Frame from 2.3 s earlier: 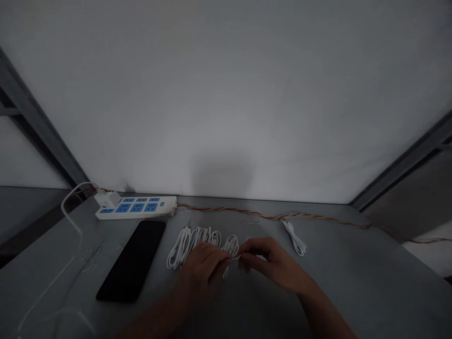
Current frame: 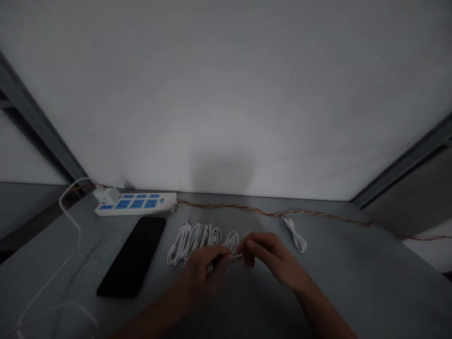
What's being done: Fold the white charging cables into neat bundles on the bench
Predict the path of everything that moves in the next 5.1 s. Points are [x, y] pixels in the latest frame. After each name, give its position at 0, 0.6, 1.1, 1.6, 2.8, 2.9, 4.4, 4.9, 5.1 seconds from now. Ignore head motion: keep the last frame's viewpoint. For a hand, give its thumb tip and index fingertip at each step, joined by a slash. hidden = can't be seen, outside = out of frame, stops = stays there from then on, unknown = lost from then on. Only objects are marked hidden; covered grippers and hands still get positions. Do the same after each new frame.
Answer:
white charging cable: [295, 234] [295, 234] [295, 234] [295, 234] [227, 238] [224, 238] [236, 245] [226, 240] [226, 240]
thin white twist tie: [237, 255] [235, 253] [242, 248] [250, 220] hidden hidden hidden hidden hidden
left hand: [231, 255]/[234, 267] [228, 255]/[228, 266] [228, 254]/[236, 252] [227, 253]/[228, 233] [232, 257]/[235, 240] [229, 253]/[235, 239] [230, 255]/[242, 250] [229, 246]/[229, 253] [231, 247]/[230, 252]
right hand: [243, 241]/[238, 256] [242, 255]/[244, 263] [247, 246]/[245, 252] [255, 222]/[253, 229] [228, 243]/[231, 220] [236, 235]/[233, 220] [236, 249]/[237, 256] [236, 241]/[231, 234] [235, 245]/[229, 243]

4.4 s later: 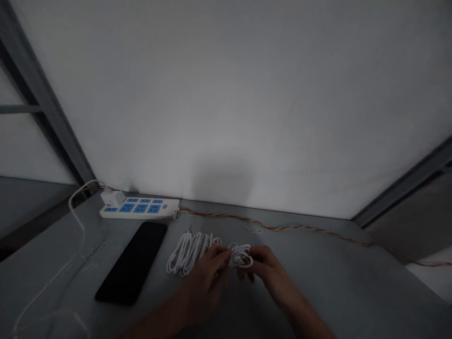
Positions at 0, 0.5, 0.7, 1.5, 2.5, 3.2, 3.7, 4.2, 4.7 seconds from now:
white charging cable: [239, 256] [229, 251] [229, 251] [226, 255] [227, 255] [223, 252] [228, 261] [223, 255] [212, 243]
thin white twist tie: hidden [238, 255] [238, 255] [235, 256] [236, 259] [257, 228] [253, 233] hidden hidden
left hand: [231, 266]/[243, 262] [231, 257]/[230, 265] [232, 258]/[231, 263] [218, 252]/[223, 251] [228, 257]/[230, 275] [221, 260]/[218, 239] [225, 273]/[232, 248] [223, 266]/[227, 244] [211, 251]/[219, 248]
right hand: [238, 261]/[238, 268] [237, 252]/[232, 245] [235, 256]/[230, 254] [235, 254]/[234, 263] [236, 257]/[247, 274] [259, 229]/[259, 227] [261, 226]/[261, 241] [289, 227]/[239, 238] [250, 244]/[239, 237]

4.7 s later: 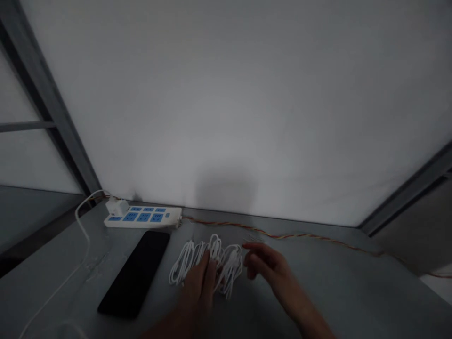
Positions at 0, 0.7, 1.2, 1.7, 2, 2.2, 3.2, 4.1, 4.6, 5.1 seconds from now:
white charging cable: [215, 252] [232, 265] [234, 261] [232, 264] [234, 268] [233, 271] [226, 259] [225, 263] [227, 263] [229, 260]
left hand: [213, 261]/[221, 258] [225, 256]/[227, 266] [230, 261]/[224, 259] [218, 246]/[218, 266] [216, 248]/[215, 264] [236, 285]/[229, 270] unknown
right hand: [252, 254]/[241, 246] [244, 254]/[242, 255] [241, 266]/[238, 261] [241, 259]/[239, 262] [241, 256]/[246, 271] [239, 271]/[229, 271] [232, 267]/[223, 262] [264, 242]/[256, 236] [258, 248]/[259, 248] [250, 255]/[250, 253]

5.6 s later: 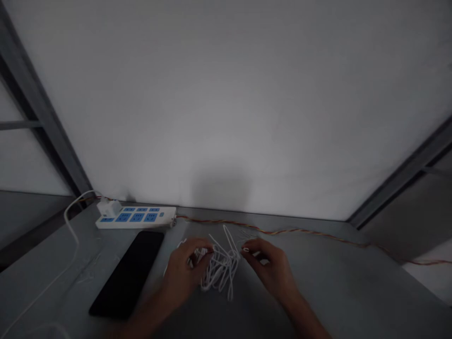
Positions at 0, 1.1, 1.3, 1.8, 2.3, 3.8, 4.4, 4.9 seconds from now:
white charging cable: [223, 257] [222, 258] [222, 257] [219, 257] [220, 258] [227, 274] [247, 285] [247, 288]
left hand: [208, 252]/[211, 249] [203, 251]/[207, 248] [201, 250]/[205, 247] [199, 244]/[199, 240] [197, 242]/[196, 237] [221, 305]/[215, 279] outside outside
right hand: [243, 249]/[242, 250] [247, 244]/[246, 245] [247, 243]/[246, 243] [246, 245]/[246, 245] [244, 244]/[243, 242] [236, 250]/[246, 256] [244, 254]/[247, 262] [250, 238]/[254, 254]

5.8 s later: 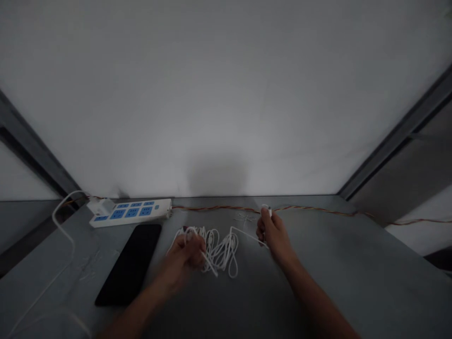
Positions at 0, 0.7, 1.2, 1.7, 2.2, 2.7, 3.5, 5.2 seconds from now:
white charging cable: [232, 231] [223, 223] [227, 230] [225, 213] [230, 210] [220, 215] [219, 223] hidden
left hand: [198, 234]/[203, 253] [193, 219]/[195, 232] [182, 214]/[183, 222] [185, 212]/[188, 218] [176, 210]/[179, 218] [174, 210]/[177, 219] [190, 234]/[189, 235] unknown
right hand: [262, 205]/[263, 220] [248, 215]/[252, 214] [256, 220]/[259, 231] [260, 217]/[263, 224] [268, 209]/[269, 208] [261, 205]/[256, 223] [242, 231]/[247, 230] unknown

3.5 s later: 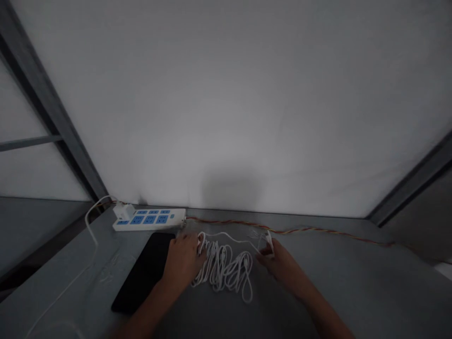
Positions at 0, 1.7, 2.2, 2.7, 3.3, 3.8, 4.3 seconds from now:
white charging cable: [233, 238] hidden [227, 264] [234, 278] [239, 271] [225, 251] [227, 251]
thin white twist tie: hidden hidden hidden hidden hidden [263, 229] [269, 222]

